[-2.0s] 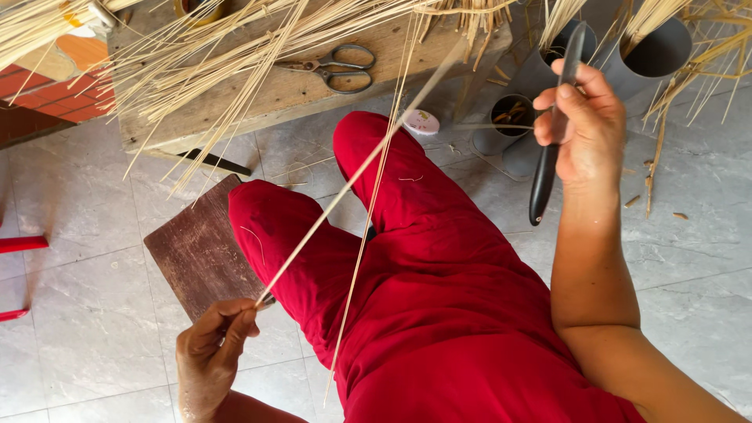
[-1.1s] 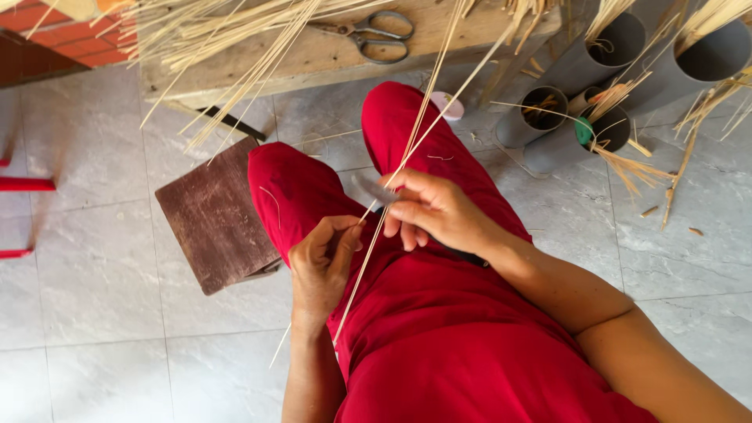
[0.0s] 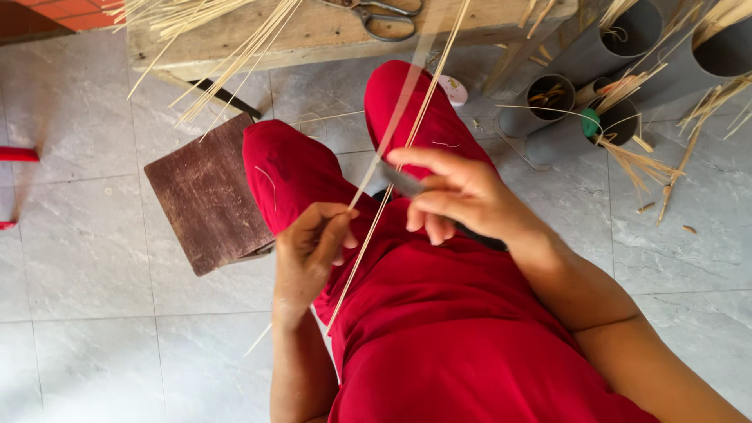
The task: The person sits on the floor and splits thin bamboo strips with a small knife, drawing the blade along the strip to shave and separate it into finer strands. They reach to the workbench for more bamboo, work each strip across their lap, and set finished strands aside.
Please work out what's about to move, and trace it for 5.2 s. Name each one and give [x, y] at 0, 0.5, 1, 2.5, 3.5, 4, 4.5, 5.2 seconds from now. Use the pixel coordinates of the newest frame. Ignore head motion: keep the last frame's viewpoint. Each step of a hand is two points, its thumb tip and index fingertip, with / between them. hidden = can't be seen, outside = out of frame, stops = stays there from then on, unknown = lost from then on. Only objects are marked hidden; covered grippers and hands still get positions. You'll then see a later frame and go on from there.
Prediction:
black-handled knife: [441, 209] [430, 196] [540, 130] [524, 137] [428, 204] [512, 148] [630, 123] [681, 133]
thin bamboo strip: [367, 179] [388, 178] [387, 173] [399, 168] [361, 195] [379, 179] [422, 179] [342, 183]
left hand: [341, 217]/[351, 214] [342, 227]/[348, 226] [270, 254]/[279, 248] [313, 235]/[319, 230] [332, 233]/[334, 220] [324, 232]/[327, 223] [315, 248]/[318, 236] [266, 258]/[271, 246]
right hand: [424, 201]/[398, 158] [412, 178]/[396, 163] [542, 92]/[532, 70] [525, 104]/[517, 88] [407, 206]/[381, 171] [504, 126]/[508, 83] [632, 84]/[663, 40] [705, 88]/[750, 43]

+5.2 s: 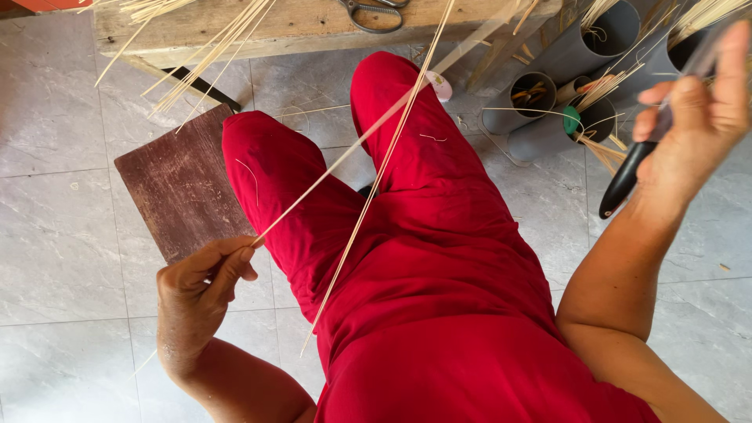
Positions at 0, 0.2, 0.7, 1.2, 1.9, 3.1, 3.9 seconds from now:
black-handled knife: [658, 127] [578, 141] [503, 181] [405, 209] [436, 189] [508, 145] [496, 167]
thin bamboo strip: [329, 172] [313, 176] [343, 179] [367, 175] [381, 177] [381, 194] [361, 181]
left hand: [250, 249]/[255, 236] [260, 238]/[265, 227] [289, 232]/[293, 223] [324, 225]/[322, 203] [345, 218]/[349, 206] [341, 230]/[343, 216] [331, 211]/[333, 204]
right hand: [681, 83]/[722, 40] [580, 108]/[588, 70] [484, 151]/[473, 104] [383, 197]/[359, 174] [420, 171]/[400, 146] [501, 116]/[485, 92] [489, 142]/[478, 96]

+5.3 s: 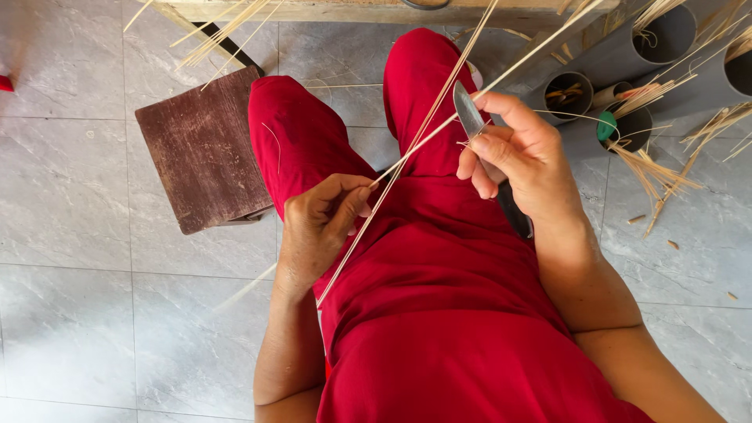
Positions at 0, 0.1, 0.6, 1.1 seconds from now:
black-handled knife: [491, 162] [471, 175] [567, 124] [445, 206]
left hand: [369, 187]/[377, 180] [374, 188]/[379, 184] [356, 196]/[357, 192] [382, 186]/[387, 182]
right hand: [475, 138]/[460, 106] [457, 154]/[441, 122] [575, 87]/[568, 71] [427, 197]/[404, 161]

